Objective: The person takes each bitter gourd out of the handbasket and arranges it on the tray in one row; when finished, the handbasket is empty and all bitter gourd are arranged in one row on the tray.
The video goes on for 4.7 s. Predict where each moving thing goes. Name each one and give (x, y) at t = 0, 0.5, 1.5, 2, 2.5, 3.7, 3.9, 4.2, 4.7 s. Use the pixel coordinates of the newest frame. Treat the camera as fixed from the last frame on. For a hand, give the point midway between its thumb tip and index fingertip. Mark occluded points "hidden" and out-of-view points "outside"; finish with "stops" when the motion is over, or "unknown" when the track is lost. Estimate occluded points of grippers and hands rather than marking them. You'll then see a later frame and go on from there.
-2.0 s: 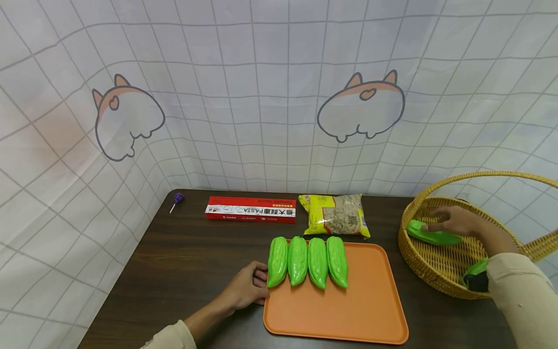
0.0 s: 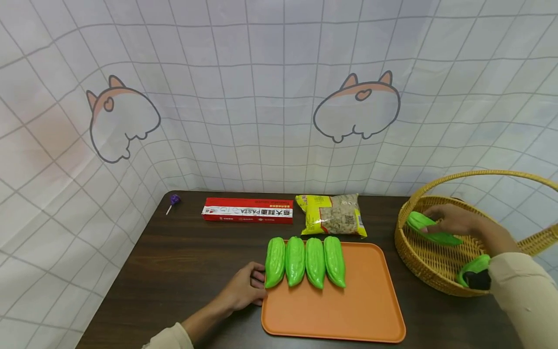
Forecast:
green bitter gourd: (432, 229) (434, 229) (435, 236) (429, 245) (428, 250) (396, 260) (392, 261) (385, 261) (377, 262)
right hand: (414, 221) (417, 216) (417, 218) (414, 225) (414, 228) (384, 237) (380, 238) (373, 239) (366, 241)

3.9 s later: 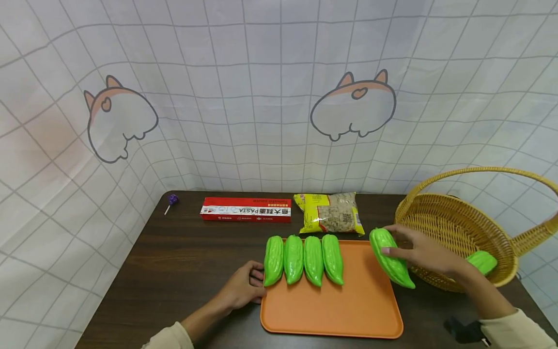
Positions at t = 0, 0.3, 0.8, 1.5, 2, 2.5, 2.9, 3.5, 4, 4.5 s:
green bitter gourd: (390, 258) (382, 258) (374, 259) (362, 261) (355, 262) stops
right hand: (377, 236) (371, 237) (363, 239) (354, 240) (348, 241) (347, 241) (347, 241) (347, 241) (349, 240) (361, 232)

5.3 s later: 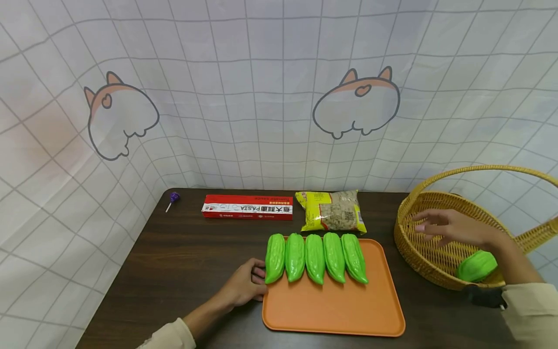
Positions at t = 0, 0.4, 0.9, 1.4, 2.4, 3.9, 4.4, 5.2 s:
green bitter gourd: (478, 266) (478, 266) (478, 266) (470, 264) (459, 260) (455, 257) (455, 252) (451, 246)
right hand: (411, 222) (429, 221) unknown

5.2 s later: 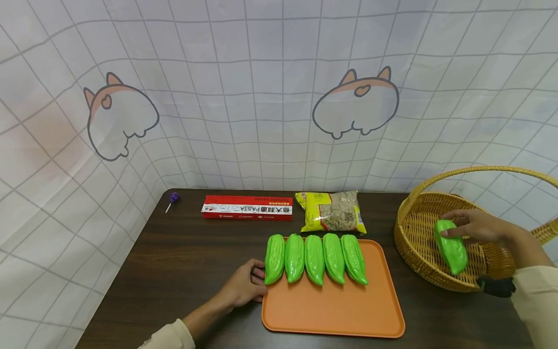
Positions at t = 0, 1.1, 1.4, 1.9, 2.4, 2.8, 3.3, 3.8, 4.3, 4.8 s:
green bitter gourd: (451, 246) (451, 242) (451, 243) (441, 244) (429, 250) (420, 256) (402, 263) (386, 265) (381, 268) (377, 266)
right hand: (434, 224) (432, 217) (433, 217) (424, 217) (413, 223) (404, 227) (386, 237) (372, 238) (368, 243) (365, 243)

